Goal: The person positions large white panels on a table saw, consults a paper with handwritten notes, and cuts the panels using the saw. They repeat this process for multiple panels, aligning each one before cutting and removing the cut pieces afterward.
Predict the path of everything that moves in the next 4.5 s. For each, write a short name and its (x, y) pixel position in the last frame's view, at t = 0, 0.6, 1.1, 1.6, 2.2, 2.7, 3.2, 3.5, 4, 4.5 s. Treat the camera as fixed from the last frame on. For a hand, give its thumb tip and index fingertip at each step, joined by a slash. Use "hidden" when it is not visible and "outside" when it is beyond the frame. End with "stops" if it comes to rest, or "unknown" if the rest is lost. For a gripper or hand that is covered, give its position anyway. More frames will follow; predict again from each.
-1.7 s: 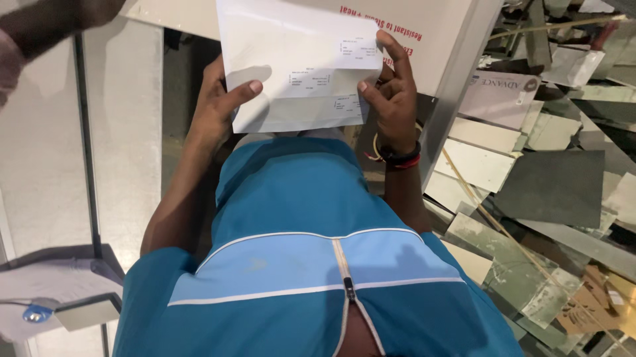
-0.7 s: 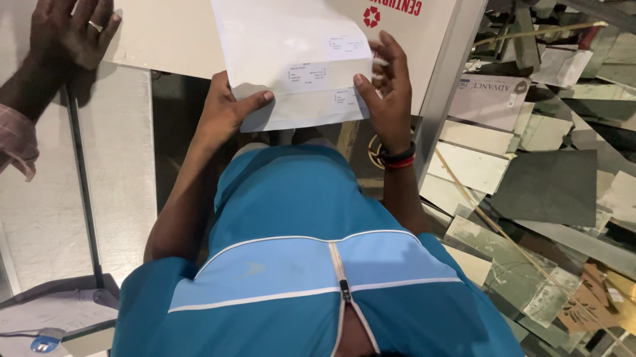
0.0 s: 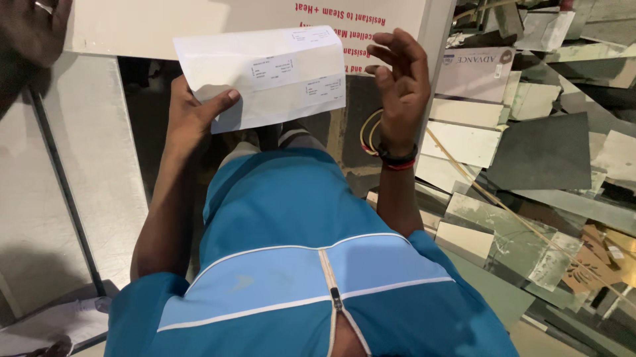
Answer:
white paper sheet of labels: (264, 77) (238, 90) (228, 89) (227, 90) (221, 93) (158, 153) (185, 138) (178, 135) (188, 135) (176, 124)
small white sticker label: (273, 70) hidden hidden hidden outside outside outside outside outside outside
small white sticker label: (312, 37) hidden hidden hidden (257, 62) (210, 138) (230, 124) (223, 124) (228, 140) hidden
left hand: (237, 94)/(234, 79) (256, 97)/(251, 79) (251, 97)/(247, 89) (252, 111)/(250, 98) (226, 128)/(221, 118) (197, 194)/(186, 193) (206, 175)/(199, 174) (202, 171)/(194, 167) (206, 181)/(198, 173) (207, 179)/(198, 166)
right hand: (378, 69)/(396, 32) (263, 116)/(273, 77) (262, 113)/(261, 93) (268, 111)/(264, 99) outside outside outside outside outside outside

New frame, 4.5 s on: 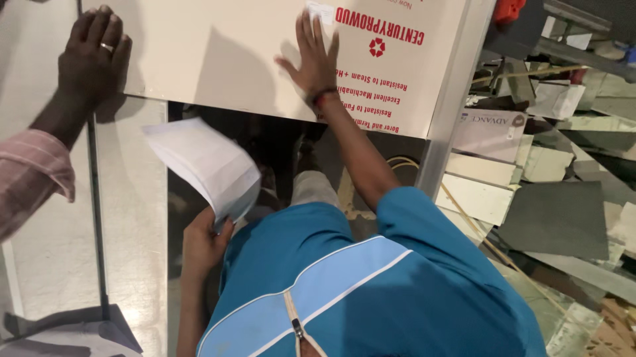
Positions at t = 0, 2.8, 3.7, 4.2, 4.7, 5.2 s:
white paper sheet of labels: (211, 167) (262, 71) (260, 117) (261, 175) (259, 271) (274, 317)
left hand: (230, 220)/(224, 207) (268, 98)/(264, 82) (263, 164)/(260, 146) (240, 210)/(237, 201) (260, 294)/(256, 287) (281, 338)/(278, 334)
right hand: (277, 61)/(303, 20) outside (426, 95)/(479, 72) (423, 151)/(456, 133) (424, 159)/(458, 138) (422, 170)/(453, 147)

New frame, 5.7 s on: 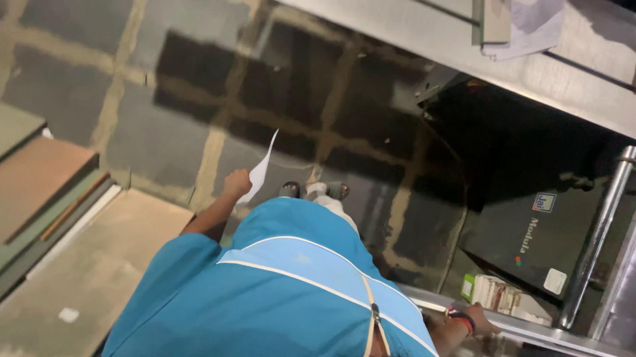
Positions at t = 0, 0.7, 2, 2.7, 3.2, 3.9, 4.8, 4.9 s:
white paper sheet of labels: (260, 171) (234, 212) (282, 242) (283, 262) (296, 269) (290, 263) (295, 275) (299, 275)
left hand: (246, 178)/(247, 177) (233, 218)/(234, 210) (282, 259)/(280, 250) (285, 277)/(281, 272) (305, 279)/(302, 261) (297, 278)/(289, 269) (303, 279)/(303, 262) (307, 278)/(309, 261)
right hand: (481, 303)/(510, 329) (484, 302)/(503, 334) outside/(575, 336) outside unknown

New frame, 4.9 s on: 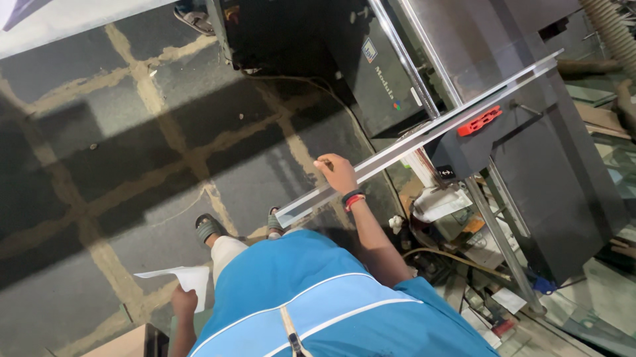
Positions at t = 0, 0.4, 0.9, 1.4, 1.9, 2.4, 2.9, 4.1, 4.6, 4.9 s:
white paper sheet of labels: (186, 280) (189, 269) (193, 253) (183, 258) (185, 251) (234, 136) (260, 129) (240, 78) (204, 32) outside
small white sticker label: hidden hidden hidden hidden hidden (268, 118) (311, 124) (286, 88) (253, 37) (266, 3)
left hand: (195, 275)/(188, 262) (199, 267)/(192, 259) (201, 265)/(194, 254) (192, 269)/(164, 253) (188, 261)/(185, 241) (201, 157)/(201, 136) (223, 142)/(226, 120) (210, 96)/(221, 82) (175, 34)/(187, 18) (189, 5)/outside
right hand: (314, 162)/(318, 158) (311, 159)/(315, 161) (313, 160)/(316, 161) (313, 159)/(317, 162) (314, 159)/(317, 163) (298, 140)/(298, 128) (304, 147)/(339, 102) (260, 101)/(281, 72) (233, 53)/(245, 36) (252, 14)/(260, 2)

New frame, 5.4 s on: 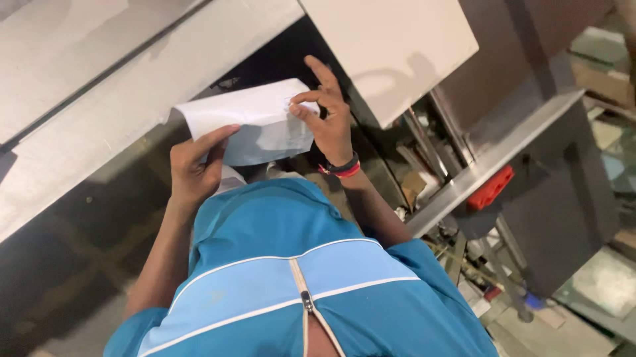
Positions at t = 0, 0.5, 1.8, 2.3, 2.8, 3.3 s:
white paper sheet of labels: (248, 121) outside (207, 88) (208, 91) (213, 90) (206, 83)
small white sticker label: (296, 104) outside hidden hidden outside outside
left hand: (224, 142)/(234, 126) (175, 73)/(181, 51) (175, 112)/(178, 102) (178, 113)/(180, 103) (181, 115)/(183, 103) (177, 112)/(180, 98)
right hand: (292, 108)/(294, 103) outside outside outside outside outside

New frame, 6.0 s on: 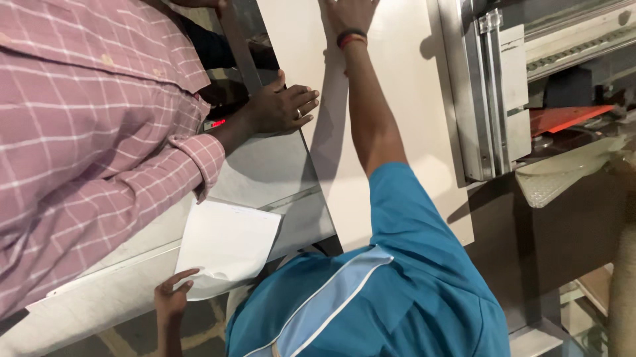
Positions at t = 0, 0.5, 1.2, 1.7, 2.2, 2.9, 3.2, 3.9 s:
white paper sheet of labels: (225, 248) (228, 244) (221, 244) (216, 250) (267, 309) (197, 338) outside outside
left hand: (191, 283)/(195, 269) (192, 281)/(195, 268) (189, 279)/(193, 266) (186, 280)/(190, 266) (206, 321)/(224, 319) (174, 349)/(185, 339) outside outside

